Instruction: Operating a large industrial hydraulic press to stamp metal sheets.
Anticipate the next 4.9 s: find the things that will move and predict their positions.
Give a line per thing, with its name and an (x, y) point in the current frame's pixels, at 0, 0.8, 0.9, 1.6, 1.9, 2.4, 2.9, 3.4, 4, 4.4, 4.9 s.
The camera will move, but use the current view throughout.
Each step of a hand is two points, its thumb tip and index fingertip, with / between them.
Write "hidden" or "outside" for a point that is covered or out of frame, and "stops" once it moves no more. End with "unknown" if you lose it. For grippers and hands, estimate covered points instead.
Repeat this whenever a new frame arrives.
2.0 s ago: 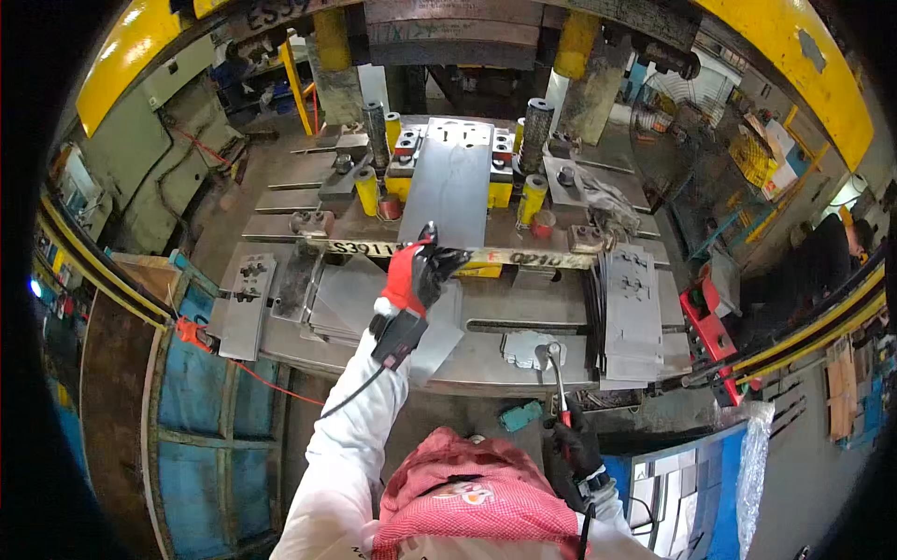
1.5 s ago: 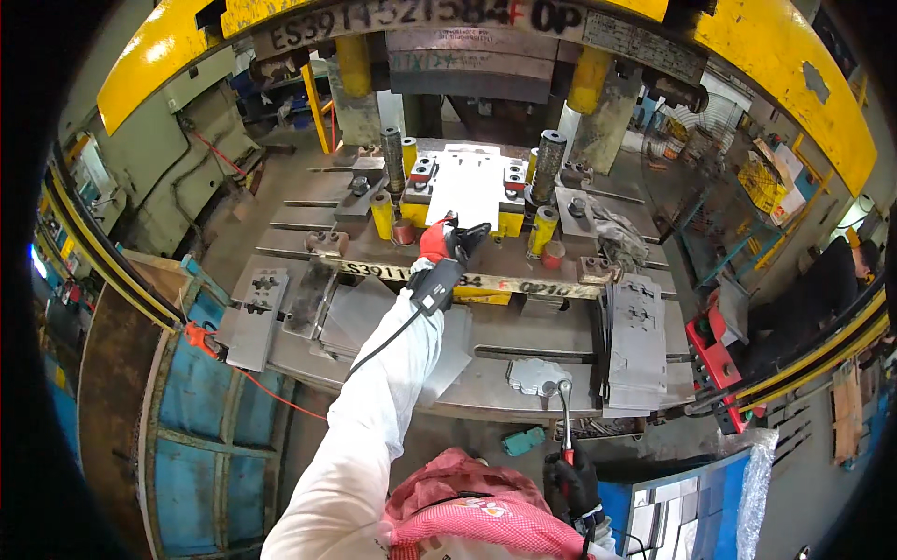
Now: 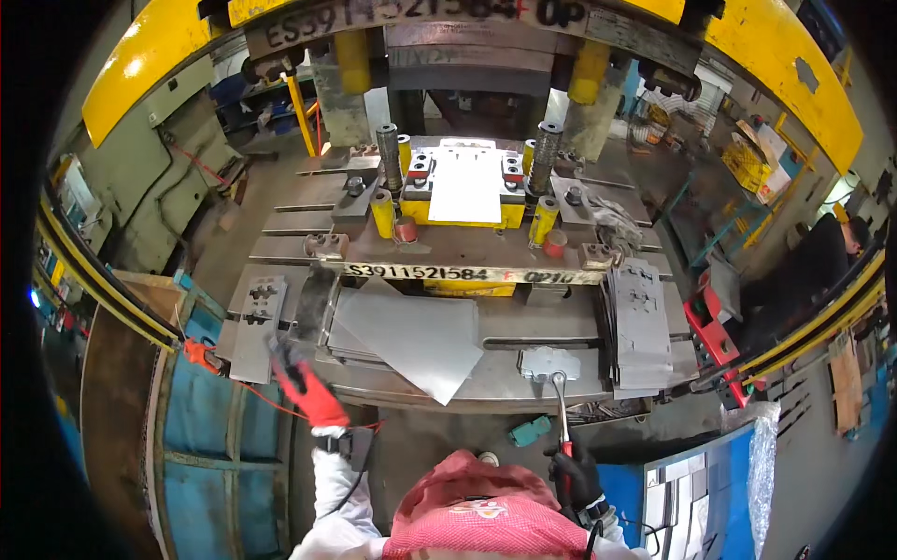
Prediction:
red-handled magnetic pickup tool: (563, 421) (550, 432) (551, 432) (553, 426) (549, 429) (539, 412) (516, 190) (592, 315) (600, 398) (538, 418) (533, 390)
rectangular metal sheet: (467, 182) (467, 182) (467, 182) (467, 182) (467, 182) (467, 182) (467, 182) (463, 181) (437, 283) (412, 398) (463, 354)
stamped metal plate: hidden hidden hidden hidden hidden hidden hidden (537, 231) (547, 365) stops
left hand: (312, 357)/(286, 348) (324, 394)/(305, 362) (323, 393)/(305, 362) (320, 393)/(304, 360) (319, 391)/(304, 360) (319, 392)/(303, 362) (380, 362)/(342, 335) (448, 212)/(464, 206) (371, 299)/(378, 292) (368, 339)/(384, 330) (424, 235)/(433, 229)
right hand: (559, 458)/(564, 431) (542, 469)/(545, 449) (544, 468)/(547, 449) (545, 463)/(549, 440) (538, 467)/(551, 437) (535, 450)/(542, 413) (516, 202)/(507, 199) (593, 359)/(591, 317) (595, 437)/(605, 401) (559, 455)/(548, 406) (548, 433)/(536, 393)

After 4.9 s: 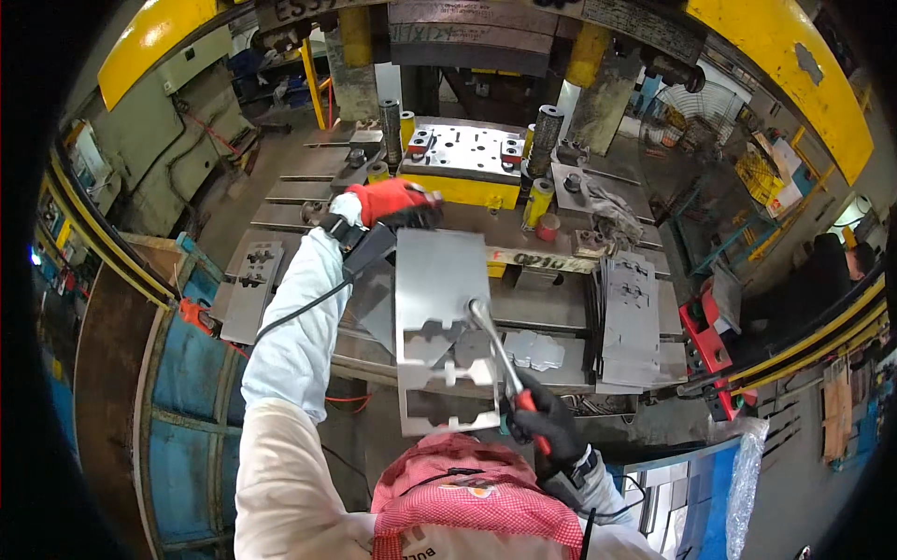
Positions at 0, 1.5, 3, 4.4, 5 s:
red-handled magnetic pickup tool: (510, 371) (496, 196) (542, 427) (552, 430) (550, 437)
rectangular metal sheet: (446, 326) (452, 179) (464, 180) (467, 178) (468, 172)
left hand: (420, 207)/(430, 202) (448, 223)/(473, 246) (456, 219)/(485, 242) stops
right hand: (519, 416)/(513, 375) (501, 213)/(495, 212) (528, 458)/(532, 444) (537, 461)/(545, 442) (531, 468)/(545, 445)

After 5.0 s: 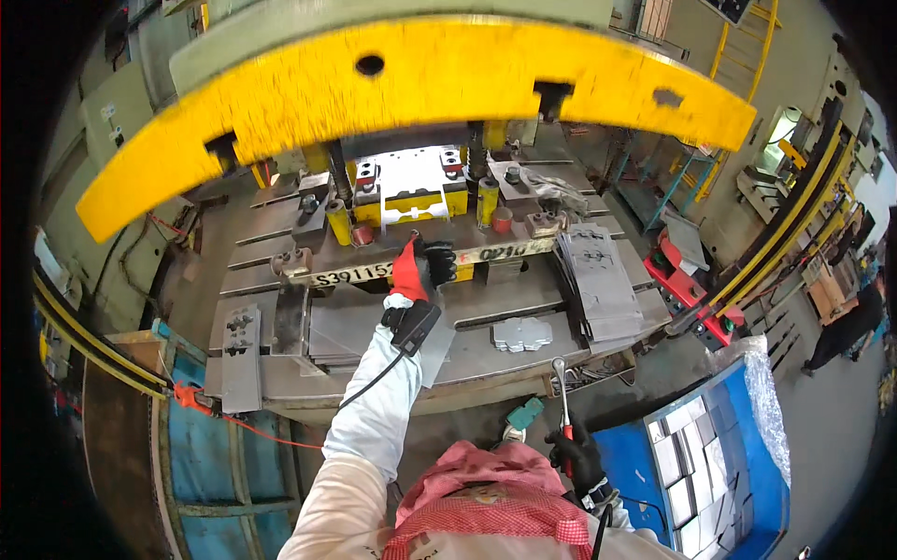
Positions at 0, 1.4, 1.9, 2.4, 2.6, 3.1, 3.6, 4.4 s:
red-handled magnetic pickup tool: (565, 406) (530, 293) (557, 378) (508, 352) (491, 346) (471, 338) (457, 336) (475, 392)
rectangular metal sheet: (413, 190) (408, 203) (360, 259) (222, 433) (233, 456) (189, 521) hidden hidden
rectangular metal sheet: (367, 325) (367, 325) (367, 325) (367, 325) (367, 325) (367, 325) (367, 325) (368, 349)
stamped metal plate: hidden (483, 230) (518, 332) hidden hidden hidden hidden (515, 328)
left hand: (414, 231)/(446, 246) (406, 251)/(419, 246) (350, 350)/(352, 338) (269, 527)/(253, 511) (288, 549)/(271, 532) outside (306, 462)/(313, 454) (391, 410)/(394, 400)
right hand: (559, 440)/(563, 416) (534, 331)/(531, 291) (563, 401)/(562, 375) (525, 386)/(514, 353) (510, 379)/(496, 347) (488, 370)/(476, 358) (481, 368)/(466, 336) (503, 422)/(481, 390)

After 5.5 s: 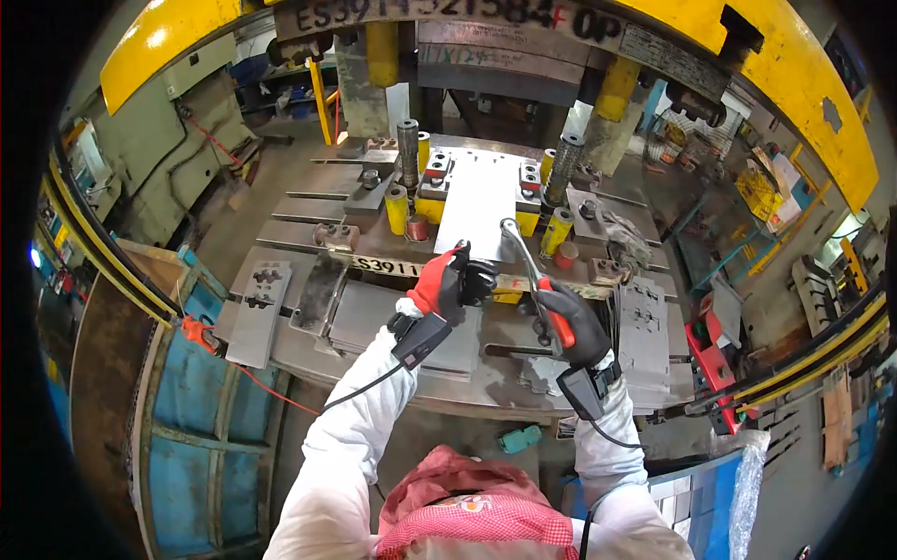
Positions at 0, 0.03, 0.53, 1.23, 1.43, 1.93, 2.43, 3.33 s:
red-handled magnetic pickup tool: (535, 272) (535, 272) (544, 273) (547, 292) stops
left hand: (462, 244)/(488, 267) (461, 243)/(488, 266) (463, 242)/(493, 264) (459, 241)/(477, 262) (453, 238)/(480, 259) (382, 301)/(404, 301) (315, 382)/(289, 368) (329, 380)/(309, 364)
right hand: (546, 296)/(532, 286) (546, 295)/(531, 286) (554, 296)/(539, 281) (562, 317)/(546, 310) (562, 320)/(546, 306) (570, 319)/(554, 313) stops

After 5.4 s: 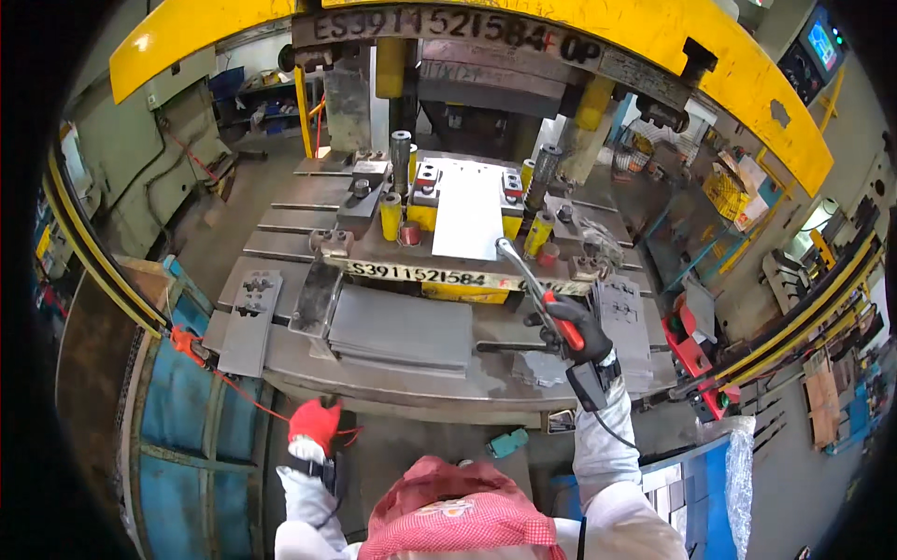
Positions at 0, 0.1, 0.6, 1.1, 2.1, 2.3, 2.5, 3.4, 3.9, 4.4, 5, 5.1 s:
red-handled magnetic pickup tool: (537, 286) (538, 287) (536, 264) (553, 256) (570, 398) (570, 400) (578, 406) (526, 402) (519, 374) (518, 413) (528, 428) (530, 427)
rectangular metal sheet: (469, 209) (472, 208) (476, 211) (477, 219) (469, 196) (453, 194) (489, 195) (471, 195) stops
stamped metal plate: hidden hidden hidden (505, 192) (539, 367) stops
left hand: (343, 395)/(328, 394) (397, 374)/(395, 365) (454, 251)/(476, 260) (443, 258)/(463, 262) (453, 232)/(466, 237) (450, 235)/(451, 232) (488, 238)/(477, 235) (318, 377)/(293, 363) stops
right hand: (556, 306)/(541, 304) (554, 307)/(539, 305) (545, 282)/(530, 273) (559, 286)/(548, 260) (574, 431)/(572, 405) (575, 430)/(574, 406) (578, 435)/(576, 415) (526, 436)/(525, 412) (519, 402)/(510, 392) (511, 446)/(512, 441) (521, 459)/(514, 454) (522, 458)/(515, 453)

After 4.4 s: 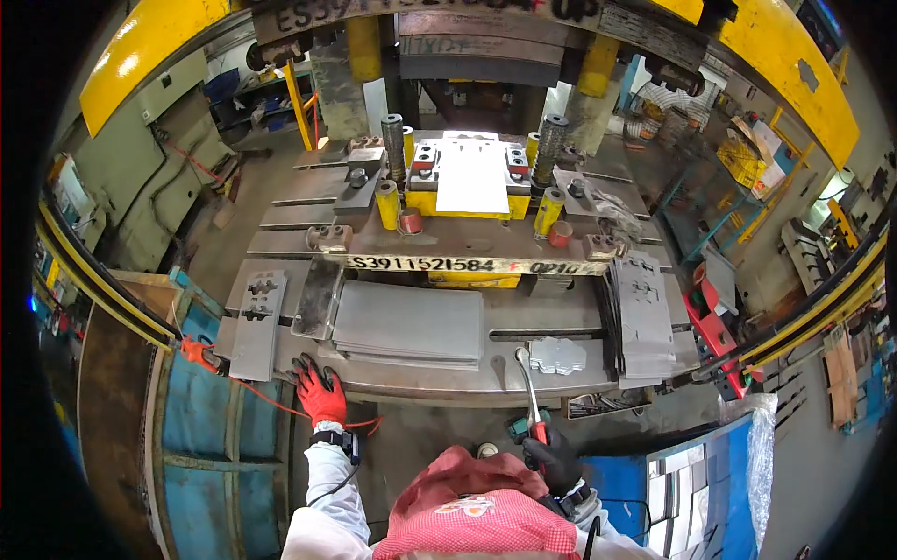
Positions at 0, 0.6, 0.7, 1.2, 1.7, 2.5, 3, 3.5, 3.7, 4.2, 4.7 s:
red-handled magnetic pickup tool: (534, 405) (546, 420) (547, 418) (556, 416) (552, 416) (551, 319) (524, 175) (581, 401) (595, 387) (545, 397) (534, 327)
rectangular metal sheet: (472, 174) (472, 174) (472, 174) (472, 174) (472, 174) (472, 174) (472, 174) (470, 175) (463, 188) (422, 374) (487, 299)
stamped metal plate: hidden hidden hidden hidden hidden hidden (481, 127) (554, 356) (555, 355) (555, 355) hidden
left hand: (331, 375)/(305, 357) (332, 374)/(306, 358) (332, 373)/(307, 358) (330, 373)/(306, 359) (329, 371)/(305, 355) (315, 387)/(287, 376) (436, 317)/(421, 284) (449, 200)/(463, 196) (426, 248)/(428, 246) (394, 293)/(411, 287) (416, 191)/(416, 171)
right hand: (528, 440)/(529, 434) (538, 453)/(532, 448) (540, 452)/(533, 446) (550, 450)/(542, 443) (541, 457)/(541, 441) (551, 366)/(545, 345) (537, 200)/(526, 199) (587, 434)/(582, 425) (594, 425)/(590, 416) (562, 435)/(556, 383) (550, 377)/(541, 339)

